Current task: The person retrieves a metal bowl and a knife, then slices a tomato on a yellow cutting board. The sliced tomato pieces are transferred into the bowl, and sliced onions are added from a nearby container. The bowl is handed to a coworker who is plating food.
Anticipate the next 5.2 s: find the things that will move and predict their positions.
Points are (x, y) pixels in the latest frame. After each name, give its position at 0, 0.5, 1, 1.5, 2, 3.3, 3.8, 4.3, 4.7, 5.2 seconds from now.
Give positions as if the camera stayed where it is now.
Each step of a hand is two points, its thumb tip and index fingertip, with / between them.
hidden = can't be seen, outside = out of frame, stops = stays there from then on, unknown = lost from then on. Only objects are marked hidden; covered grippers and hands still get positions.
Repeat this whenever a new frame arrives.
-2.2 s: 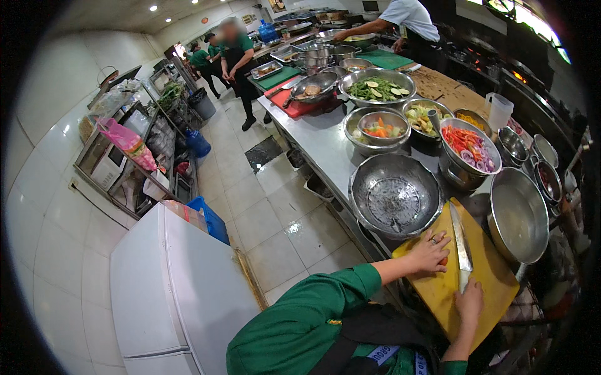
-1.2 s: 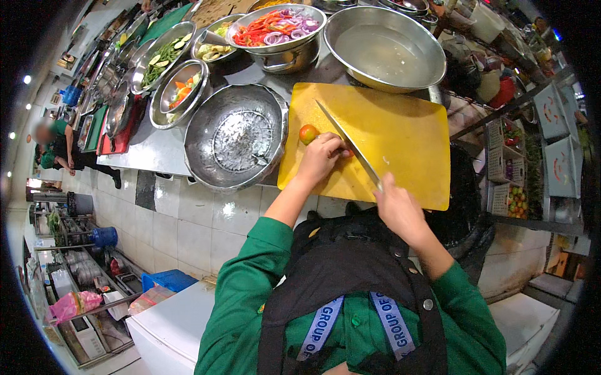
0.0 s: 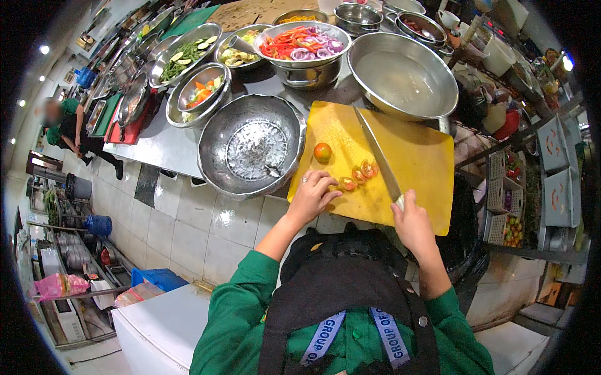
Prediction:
white-handled chef's knife: (383, 164) (386, 206) (348, 169) (371, 196) (410, 198) (365, 198) (384, 176) (396, 198) (357, 190) (387, 195)
small tomato: (357, 176) (362, 177) (304, 115) (234, 140) stops
small tomato: hidden hidden (339, 181) (358, 172) hidden (361, 169) (364, 176) (363, 174) (322, 143) (250, 143)
left hand: (339, 192)/(337, 182) (359, 188)/(369, 167) (312, 143)/(310, 118) (356, 169)/(356, 160) (370, 176)/(366, 170) (359, 186)/(357, 180) (362, 168)/(361, 163) (360, 196)/(361, 162) (332, 156)/(318, 135) (336, 158)/(335, 143)
right hand: (396, 207)/(407, 201) (400, 238)/(406, 235) (372, 213)/(383, 207) (387, 220)/(392, 212) (416, 225)/(428, 213) (387, 226)/(394, 218) (399, 218)/(410, 211) (405, 227)/(411, 226) (378, 228)/(387, 220) (393, 222)/(403, 217)

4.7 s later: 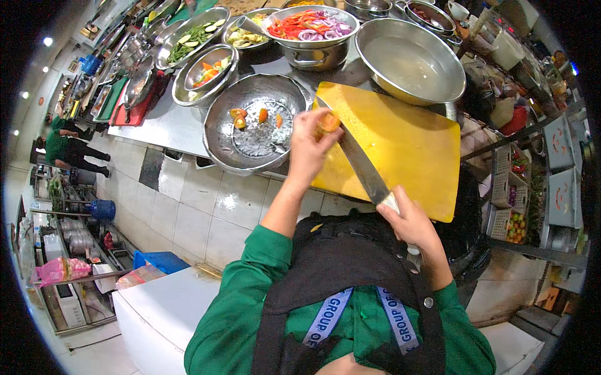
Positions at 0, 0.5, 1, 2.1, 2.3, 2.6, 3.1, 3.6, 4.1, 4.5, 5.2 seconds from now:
white-handled chef's knife: (362, 167) (394, 174) (369, 157) (393, 161) (390, 169) (395, 161) (362, 170) (386, 133) (379, 126) stops
small tomato: (328, 122) (256, 120) (256, 120) (256, 120) (256, 120) (256, 120) (256, 120) hidden hidden hidden hidden
small red-green tomato: (330, 127) (334, 123) (350, 148) (376, 156) (374, 160) (368, 157) (345, 142) (248, 121) stops
left hand: (338, 134)/(324, 112) (342, 139)/(341, 123) (360, 154)/(352, 148) (368, 157)/(366, 149) (373, 157)/(371, 155) (360, 163)/(356, 140) (352, 144)/(340, 129) (214, 164)/(203, 162) (253, 250)/(249, 246) (289, 297)/(292, 299) (262, 277)/(261, 276)
right hand: (383, 209)/(392, 202) (397, 205)/(408, 201) (385, 200)/(397, 195) (410, 205)/(421, 198) (405, 207)/(415, 203) (404, 197)/(414, 192) (378, 204)/(386, 200) (400, 165)/(408, 154) (330, 125)/(324, 116) (338, 17)/(336, 15) (338, 28)/(334, 25)

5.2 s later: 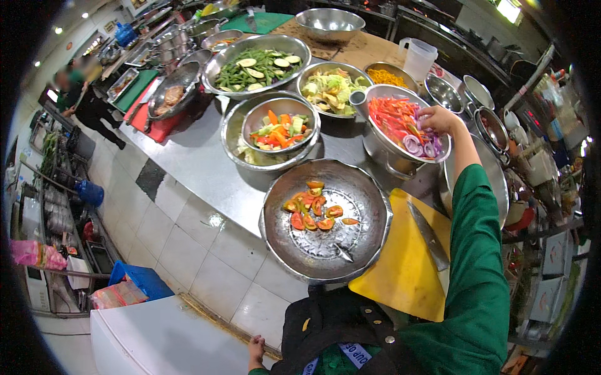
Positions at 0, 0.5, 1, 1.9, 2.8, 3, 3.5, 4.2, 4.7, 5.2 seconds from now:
handful of sliced red onion: (419, 120) (415, 117) (423, 104) (314, 210) stops
handful of sliced red onion: hidden hidden hidden hidden (407, 121) (412, 116) (425, 112) (336, 242) stops
left hand: (263, 338)/(260, 335) (267, 324)/(263, 318) (268, 342)/(266, 339) (269, 343)/(267, 341) (272, 351)/(269, 348) (263, 347)/(259, 343) (273, 351)/(273, 350) (255, 339)/(251, 334) (251, 324)/(248, 319) (265, 335)/(261, 332)
right hand: (423, 129)/(417, 120) (419, 129)/(416, 116) (428, 111)/(427, 107) (433, 121)/(430, 117) (406, 127)/(402, 117) (413, 120)/(411, 113) (429, 106)/(423, 101) (362, 191)/(356, 182) (336, 198)/(337, 182) (433, 139)/(437, 143)

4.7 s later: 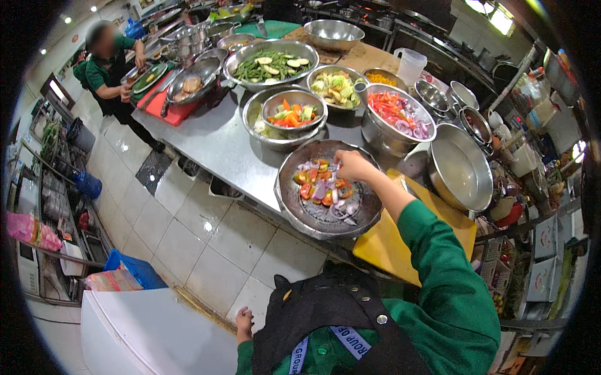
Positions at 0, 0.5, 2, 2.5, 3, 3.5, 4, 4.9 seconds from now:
large dented metal bowl: (330, 188) (330, 188) (296, 47) (284, 28) (287, 23) (355, 42) stops
left hand: (251, 311)/(247, 306) (263, 324)/(259, 321) (194, 263)/(194, 262) (174, 242)/(174, 243) (166, 242)/(165, 245) (152, 232)/(153, 234) (144, 250)/(146, 253) (127, 172)/(128, 174)
right hand: (340, 174)/(340, 162) (419, 120)/(423, 126) (323, 44)/(331, 38) (286, 31)/(292, 34) (270, 22)/(272, 27) (115, 80)/(122, 69) (108, 109)/(113, 105) (123, 129)/(126, 130)

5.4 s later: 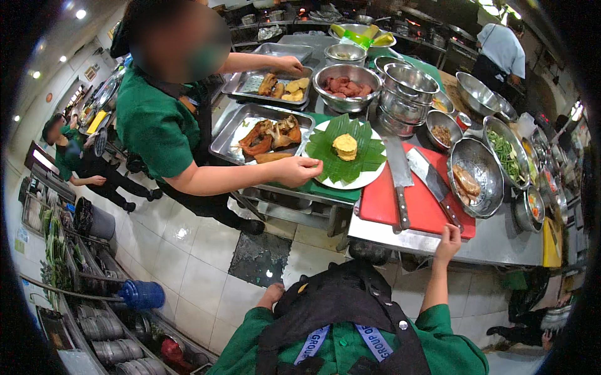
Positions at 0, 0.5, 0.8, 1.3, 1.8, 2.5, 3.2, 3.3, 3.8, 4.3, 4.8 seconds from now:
left hand: (285, 290)/(285, 288) (263, 301)/(263, 302) (265, 300)/(264, 298) (220, 236)/(240, 197) (217, 247)/(244, 215) (299, 267)/(299, 265) (273, 248)/(273, 247) (277, 243)/(280, 242) (280, 239)/(282, 241) (282, 264)/(283, 266) (289, 299)/(289, 298)
right hand: (443, 227)/(443, 225) (447, 226)/(448, 226) (447, 227)/(448, 227) (447, 227)/(448, 228) (447, 228)/(448, 228) (447, 232)/(448, 233) (443, 240)/(443, 241) (444, 240)/(444, 241) (443, 237)/(444, 238) (442, 234)/(442, 236) (444, 228)/(445, 228)

